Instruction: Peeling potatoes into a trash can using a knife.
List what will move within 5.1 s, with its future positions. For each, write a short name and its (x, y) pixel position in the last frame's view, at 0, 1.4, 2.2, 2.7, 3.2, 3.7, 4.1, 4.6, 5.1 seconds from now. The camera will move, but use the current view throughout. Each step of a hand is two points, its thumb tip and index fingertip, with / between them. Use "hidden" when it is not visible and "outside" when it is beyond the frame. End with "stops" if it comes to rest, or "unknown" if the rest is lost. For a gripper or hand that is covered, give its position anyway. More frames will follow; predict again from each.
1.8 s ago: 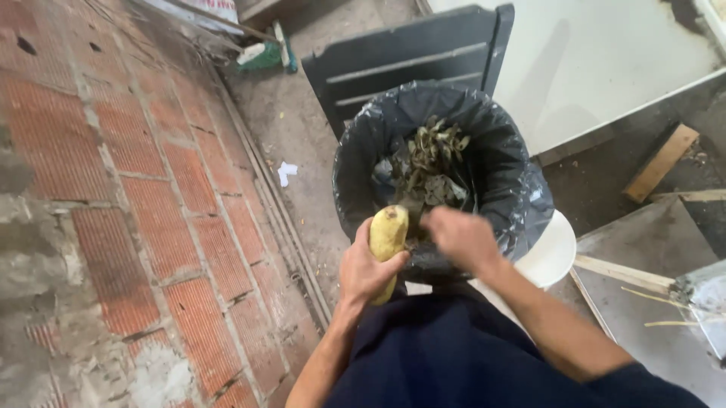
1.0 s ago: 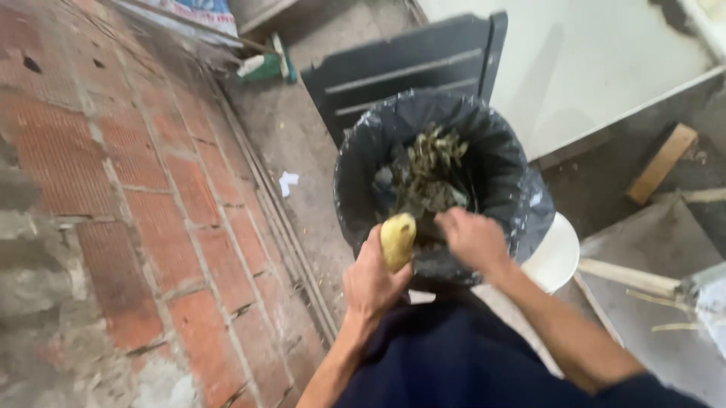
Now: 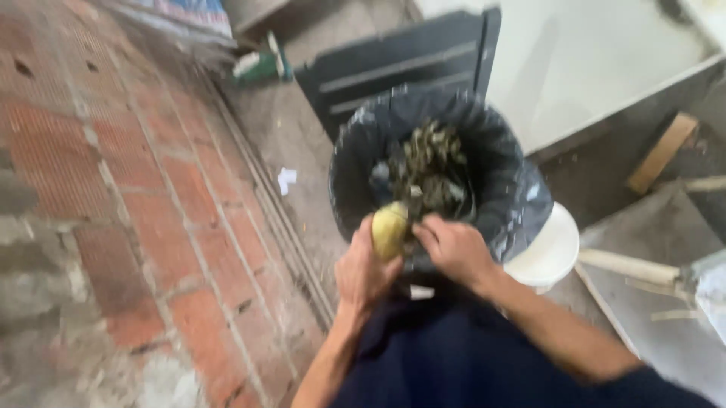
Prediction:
peeled yellow potato: (388, 231) (389, 220) (390, 248) (387, 254) (384, 257) (394, 265) (385, 260) (387, 262) (385, 254)
left hand: (402, 252)/(371, 213) (400, 243)/(370, 207) (394, 232)/(390, 216) (377, 233)/(397, 225) (368, 232)/(397, 230) (396, 253)/(404, 235) (378, 242)/(405, 246) (384, 243)/(401, 241) (372, 236)/(394, 228)
right hand: (424, 216)/(431, 220) (429, 207)/(435, 211) (423, 220)/(431, 217) (421, 217)/(423, 211) (416, 234)/(422, 229) (431, 211)/(436, 211) (421, 230)/(422, 230) (420, 225)/(429, 222) (430, 234)/(435, 226)

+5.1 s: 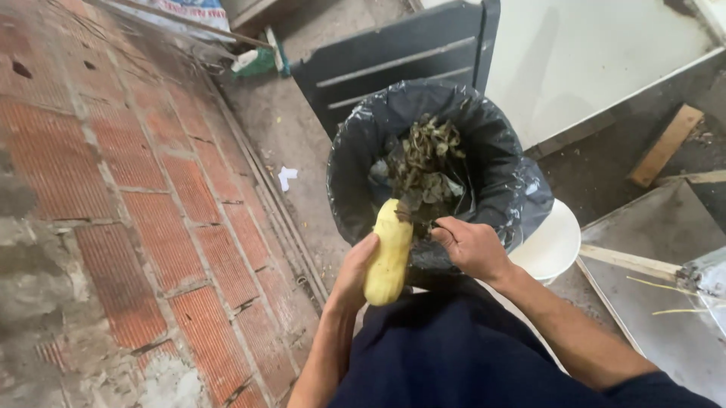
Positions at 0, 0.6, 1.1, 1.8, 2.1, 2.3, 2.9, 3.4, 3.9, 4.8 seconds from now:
peeled yellow potato: (388, 253) (393, 264) (387, 259) (385, 255) (389, 250) (396, 260) (394, 256) (372, 247) (378, 232) (376, 235)
metal peeling knife: (420, 222) (414, 228) (410, 232) (416, 222) (428, 232) (448, 188) (442, 220) (411, 219) (413, 221) (433, 198)
left hand: (375, 235)/(396, 227) (401, 259)/(398, 223) (388, 248)/(397, 226) (385, 242)/(394, 226) (388, 240)/(397, 222) (401, 250)/(399, 222) (403, 252)/(380, 214) (380, 244)/(378, 204) (389, 235)/(373, 189) (385, 234)/(366, 194)
right hand: (433, 232)/(438, 225) (428, 216)/(440, 215) (430, 230)/(432, 228) (424, 229)/(432, 224) (429, 230)/(436, 221) (441, 212)/(451, 206) (456, 222)/(449, 215) (422, 225)/(432, 220) (417, 224)/(422, 241) (438, 207)/(440, 193)

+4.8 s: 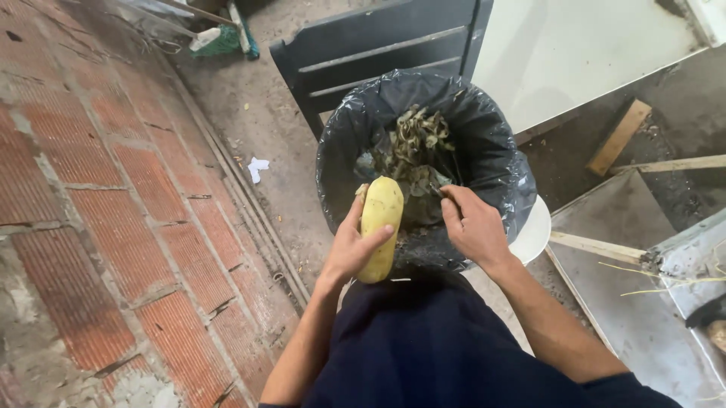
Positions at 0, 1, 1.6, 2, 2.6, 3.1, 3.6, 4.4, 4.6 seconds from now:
peeled yellow potato: (379, 229) (449, 228) (384, 216) (385, 221) (390, 223) (392, 224) (399, 221) (400, 217) (393, 219)
metal peeling knife: (438, 192) (475, 240) (470, 206) (425, 223) (417, 210) (413, 220) (416, 216) (422, 212) (451, 206)
left hand: (391, 228)/(368, 185) (441, 244)/(436, 184) (402, 235)/(374, 201) (403, 239)/(375, 205) (404, 242)/(378, 208) (403, 242)/(380, 207) (396, 230)/(384, 204) (398, 228)/(384, 208) (400, 238)/(379, 203)
right hand: (444, 201)/(445, 187) (445, 244)/(443, 217) (462, 221)/(459, 208) (432, 224)/(436, 212) (423, 226)/(428, 211) (424, 228)/(433, 226) (429, 219)/(442, 224) (424, 224)/(441, 231) (443, 216)/(457, 225)

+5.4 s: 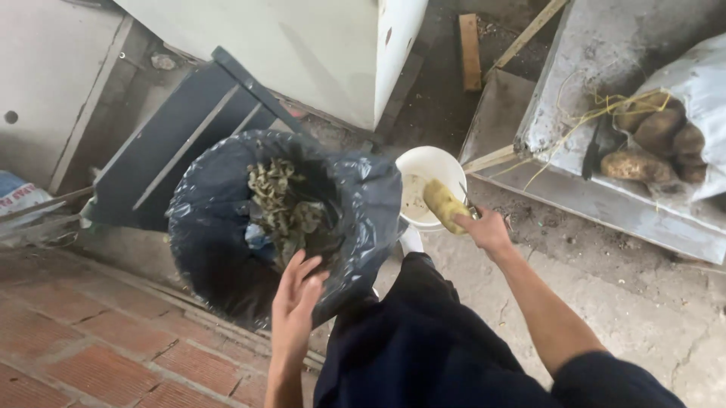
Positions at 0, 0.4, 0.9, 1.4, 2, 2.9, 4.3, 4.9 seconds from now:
peeled yellow potato: (446, 206) (468, 218) (435, 174) (435, 174) (435, 174) hidden hidden hidden
metal peeling knife: (476, 212) (480, 221) (596, 171) (563, 165) (512, 157) (318, 226) (300, 209) (303, 252)
large brown-skinned potato: (635, 168) (635, 168) (635, 168) (623, 152) (520, 176) (251, 299) (266, 313) (266, 312)
left hand: (315, 282)/(302, 253) (317, 271)/(306, 247) (370, 250)/(354, 226) (441, 216)/(420, 201) (467, 207)/(442, 180) (267, 259)/(300, 252) (283, 283)/(315, 269) (278, 281)/(311, 269)
right hand: (452, 217)/(461, 208) (469, 226)/(476, 220) (600, 178)/(602, 153) (601, 187)/(604, 154) (499, 182)/(492, 151) (319, 228)/(338, 217) (298, 232)/(315, 223) (308, 263)/(315, 247)

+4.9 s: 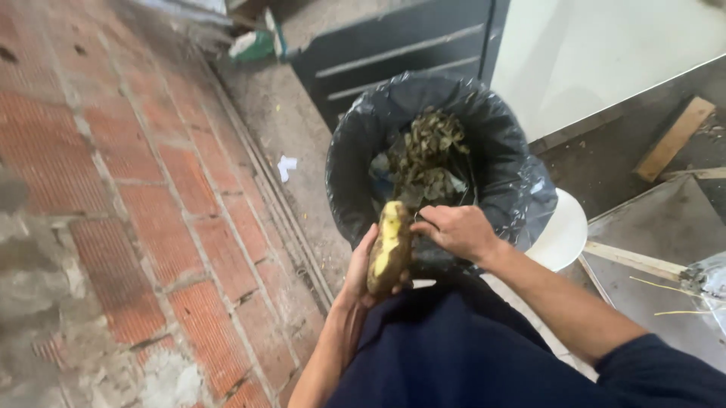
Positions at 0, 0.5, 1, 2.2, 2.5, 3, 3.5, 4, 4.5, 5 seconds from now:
metal peeling knife: (415, 215) (441, 189) hidden (423, 199) (415, 227) (419, 224) (423, 202) (400, 244) (407, 239) (412, 226)
large brown-skinned potato: (389, 249) (394, 244) (399, 240) (398, 253) (395, 253) (391, 236) (395, 241) (388, 227) (388, 226) (393, 235)
left hand: (374, 221)/(410, 234) (403, 258)/(390, 210) (408, 260)/(384, 210) (378, 227)/(417, 237) (381, 230)/(414, 239) (373, 221)/(402, 219) (374, 214)/(409, 225) (365, 210)/(395, 207) (363, 211)/(391, 205) (369, 216)/(406, 218)
right hand: (414, 229)/(427, 219) (440, 199)/(452, 205) (445, 210)/(451, 215) (430, 210)/(448, 210) (420, 238)/(439, 233) (430, 235)/(435, 228) (425, 210)/(444, 209) (407, 256)/(424, 246) (411, 253)/(430, 248) (421, 240)/(439, 236)

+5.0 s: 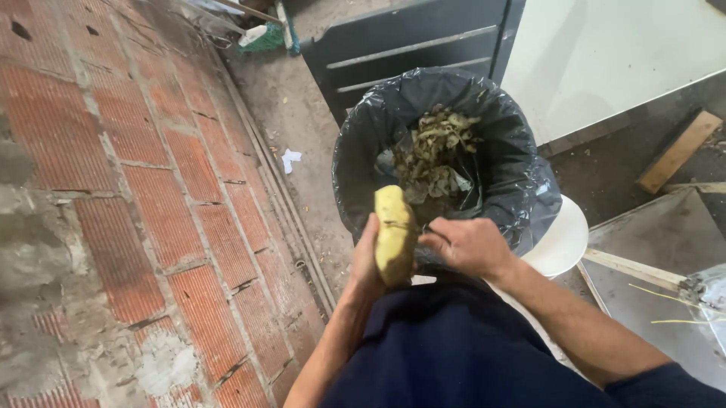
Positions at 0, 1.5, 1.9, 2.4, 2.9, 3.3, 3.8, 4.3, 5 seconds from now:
metal peeling knife: (413, 228) (458, 186) (413, 246) (404, 247) (425, 225) (427, 208) (409, 236) (459, 198) (421, 208)
left hand: (370, 216)/(408, 220) (373, 224)/(404, 221) (367, 213)/(401, 210) (369, 216)/(400, 210) (374, 215)/(408, 213) (377, 214)/(412, 217) (371, 213)/(397, 208) (376, 217)/(406, 215) (380, 228)/(412, 231)
right hand: (422, 242)/(440, 239) (453, 197)/(464, 197) (411, 263)/(428, 253) (416, 261)/(434, 254) (437, 220)/(445, 229) (430, 218)/(450, 221) (417, 249)/(436, 243) (474, 193)/(444, 215) (428, 220)/(442, 214)

